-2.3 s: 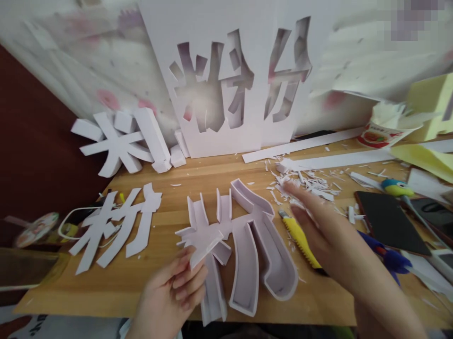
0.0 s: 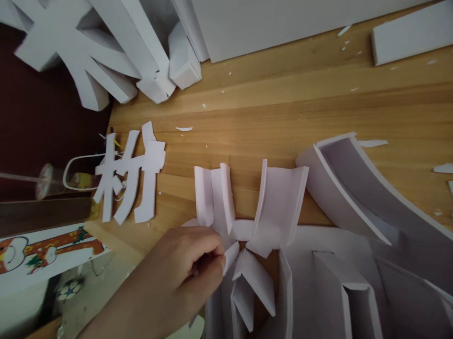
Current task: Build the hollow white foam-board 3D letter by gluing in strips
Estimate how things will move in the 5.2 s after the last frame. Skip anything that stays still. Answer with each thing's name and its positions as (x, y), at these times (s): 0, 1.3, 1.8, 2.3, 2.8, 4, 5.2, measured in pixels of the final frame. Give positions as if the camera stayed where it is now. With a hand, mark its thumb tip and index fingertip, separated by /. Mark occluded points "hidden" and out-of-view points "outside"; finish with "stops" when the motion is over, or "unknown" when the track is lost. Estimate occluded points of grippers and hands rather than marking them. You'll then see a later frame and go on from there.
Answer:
small white foam-board strip: (231, 256) hidden (219, 279) (217, 257) (212, 261) (219, 266) (210, 267)
left hand: (220, 256)/(209, 281) (216, 261)/(211, 284) (213, 267)/(201, 292) (209, 237)/(210, 244) (204, 252)/(210, 257) (215, 282)/(220, 262) (206, 265)/(219, 266)

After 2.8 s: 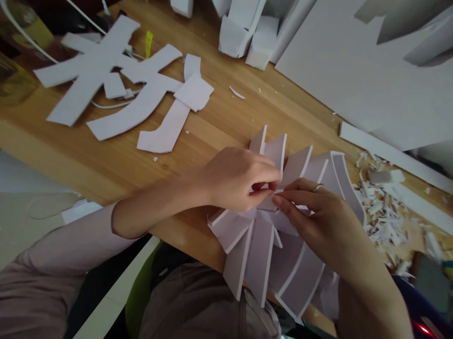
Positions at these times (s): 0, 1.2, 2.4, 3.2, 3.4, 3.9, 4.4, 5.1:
left hand: (269, 189)/(268, 195) (270, 213)/(278, 198) (262, 201)/(278, 201) (260, 199)/(276, 202) (261, 201)/(277, 203) (250, 196)/(276, 202) (257, 201)/(276, 204) (271, 202)/(276, 204)
right hand: (274, 197)/(274, 213) (275, 201)/(267, 209) (273, 202)/(285, 224) (271, 200)/(293, 226) (270, 200)/(299, 227) (271, 202)/(295, 225) (272, 203)/(297, 226) (286, 215)/(277, 214)

